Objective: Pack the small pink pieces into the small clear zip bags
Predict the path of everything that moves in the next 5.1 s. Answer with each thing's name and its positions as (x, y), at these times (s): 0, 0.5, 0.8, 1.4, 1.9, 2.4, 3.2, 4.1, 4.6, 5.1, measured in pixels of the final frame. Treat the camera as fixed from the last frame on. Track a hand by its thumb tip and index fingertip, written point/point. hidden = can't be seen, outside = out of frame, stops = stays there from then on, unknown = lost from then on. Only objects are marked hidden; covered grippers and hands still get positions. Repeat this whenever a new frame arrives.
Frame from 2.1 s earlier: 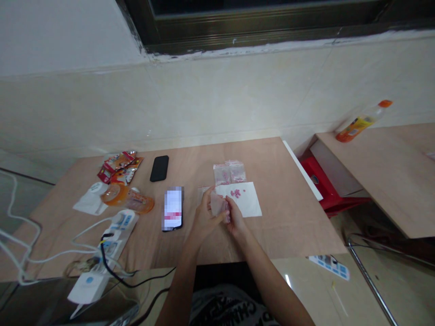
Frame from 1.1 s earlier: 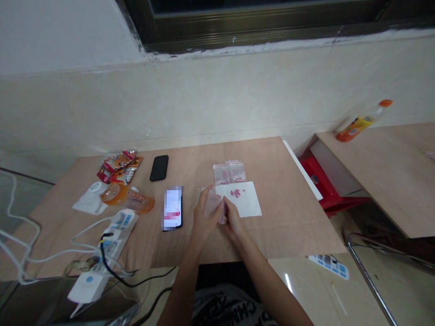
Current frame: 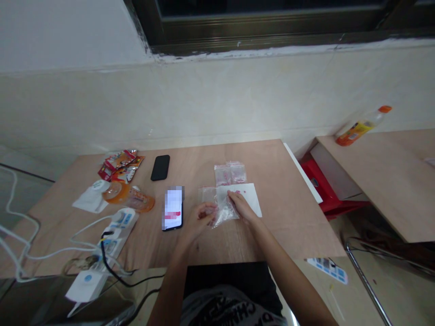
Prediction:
small clear zip bag: (224, 211) (206, 196) stops
small clear zip bag: (223, 175) (223, 175) (223, 175) (223, 175) (223, 175) (223, 175) (224, 172) (215, 178) (206, 194) (222, 198)
left hand: (217, 213)/(215, 208) (204, 201)/(196, 199) (204, 201)/(198, 202) (206, 202)/(204, 201) (210, 205)/(209, 200) (216, 197)/(214, 190) (236, 169)/(234, 163) (216, 174)/(213, 173) (202, 194)/(197, 190) (223, 203)/(221, 198)
right hand: (228, 191)/(231, 201) (259, 174)/(255, 184) (248, 175)/(245, 186) (234, 179)/(235, 186) (233, 183)/(233, 187) (233, 183)/(233, 187) (231, 184)/(233, 186) (232, 185)/(233, 186) (234, 187)/(233, 185) (229, 197)/(229, 206)

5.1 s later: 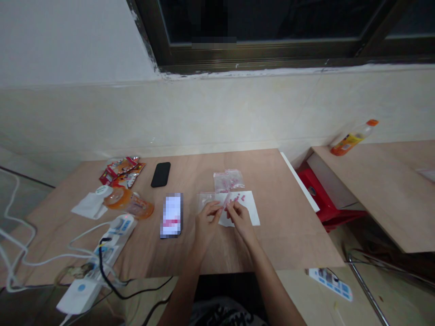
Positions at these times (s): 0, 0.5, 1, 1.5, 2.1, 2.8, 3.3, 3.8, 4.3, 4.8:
small clear zip bag: (221, 205) (221, 216) (224, 221) (224, 224) (224, 224) (221, 215) (229, 210) (226, 212) (226, 211) (222, 213)
left hand: (222, 210)/(221, 204) (225, 218)/(223, 213) (226, 214)/(224, 216) (226, 215)/(226, 221) (222, 220)/(222, 228) (211, 207)/(215, 207) (211, 206)/(218, 207) (211, 208)/(214, 206) stops
right hand: (228, 203)/(227, 213) (225, 211)/(225, 218) (226, 215)/(226, 224) (226, 219)/(224, 227) (226, 221)/(226, 226) (232, 215)/(230, 219) (242, 208)/(241, 210) (234, 210)/(237, 213) (239, 206)/(239, 214) (233, 207)/(235, 216)

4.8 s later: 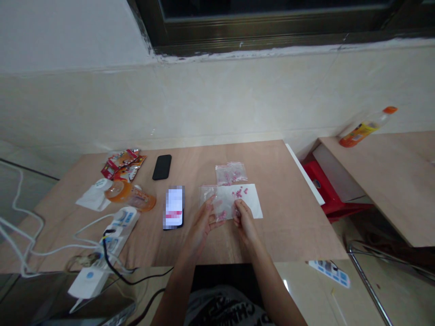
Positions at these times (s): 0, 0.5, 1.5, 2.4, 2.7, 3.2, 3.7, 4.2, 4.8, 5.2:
small clear zip bag: (224, 206) (223, 207) (221, 208) (218, 204) (206, 194) stops
left hand: (212, 204)/(215, 196) (229, 222)/(215, 194) (227, 218)/(219, 199) (208, 209)/(206, 200) (201, 205)/(199, 196) (205, 204)/(205, 199) (219, 195)/(221, 191) (233, 183)/(233, 182) (233, 181)/(233, 181) (237, 194)/(237, 192)
right hand: (235, 200)/(237, 209) (234, 203)/(231, 208) (232, 200)/(234, 212) (238, 192)/(240, 204) (240, 183)/(243, 194) (239, 188)/(241, 190) (239, 188)/(240, 190) (239, 188)/(239, 190) (240, 186)/(240, 190) (253, 179)/(250, 188)

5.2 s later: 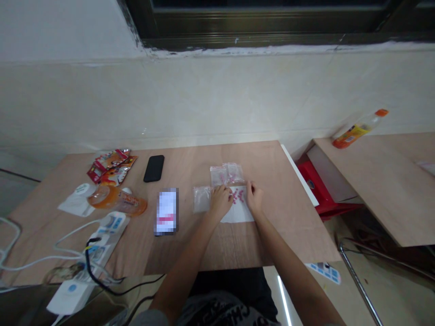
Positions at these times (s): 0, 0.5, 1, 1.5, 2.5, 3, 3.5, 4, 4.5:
small clear zip bag: (234, 173) (234, 174) (235, 171) (244, 173) (226, 198) (225, 208) (225, 215) (225, 212) (223, 208)
left hand: (232, 197)/(232, 195) (239, 212)/(239, 209) (261, 219)/(262, 213) (250, 203)/(248, 196) (224, 200)/(225, 203) (228, 208)/(232, 207) (225, 212)/(225, 220) (218, 207)/(218, 215) (221, 205)/(223, 206)
right hand: (249, 182)/(246, 191) (242, 176)/(244, 179) (243, 173)/(244, 175) (251, 179)/(254, 180) (232, 196)/(234, 203) (227, 203)/(231, 211) (227, 210)/(231, 220) (230, 206)/(227, 205) (226, 198)/(224, 194)

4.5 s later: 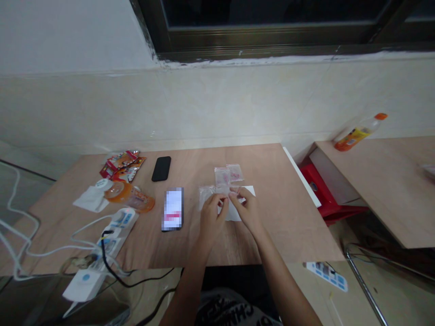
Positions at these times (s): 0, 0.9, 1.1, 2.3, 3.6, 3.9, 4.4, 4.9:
small clear zip bag: (228, 203) (229, 201) (228, 203) (225, 203) (207, 197) (206, 196) (209, 194) (209, 190)
left hand: (226, 200)/(228, 202) (211, 191)/(219, 189) (214, 193)/(219, 193) (215, 201)/(214, 191) (213, 216)/(207, 207) (212, 217)/(209, 206) (213, 196)/(204, 184) (213, 187)/(204, 179)
right hand: (230, 194)/(228, 191) (238, 194)/(234, 197) (236, 194)/(235, 201) (235, 195)/(238, 206) (242, 182)/(241, 191) stops

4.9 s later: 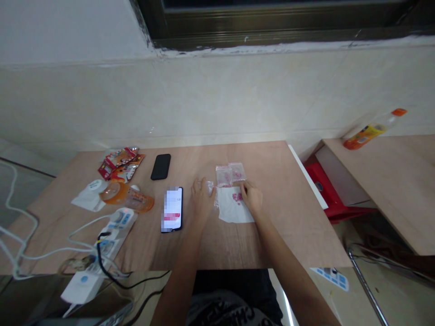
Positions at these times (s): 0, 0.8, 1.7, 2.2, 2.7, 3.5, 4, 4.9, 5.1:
small clear zip bag: (223, 175) (223, 175) (222, 173) (220, 175) (216, 205) (224, 205) (230, 212) (233, 206) (232, 206)
left hand: (213, 188)/(205, 179) (218, 190)/(209, 177) (233, 181)/(228, 176) (229, 174)/(229, 174) (223, 202)/(227, 201) (217, 200)/(217, 195) (234, 209)/(233, 216) stops
right hand: (241, 184)/(241, 189) (244, 184)/(243, 189) (252, 198)/(248, 207) (253, 202)/(249, 210) (249, 192)/(241, 204) (239, 210)/(238, 212) (236, 211)/(234, 214) (242, 206)/(241, 202) (243, 210)/(235, 208)

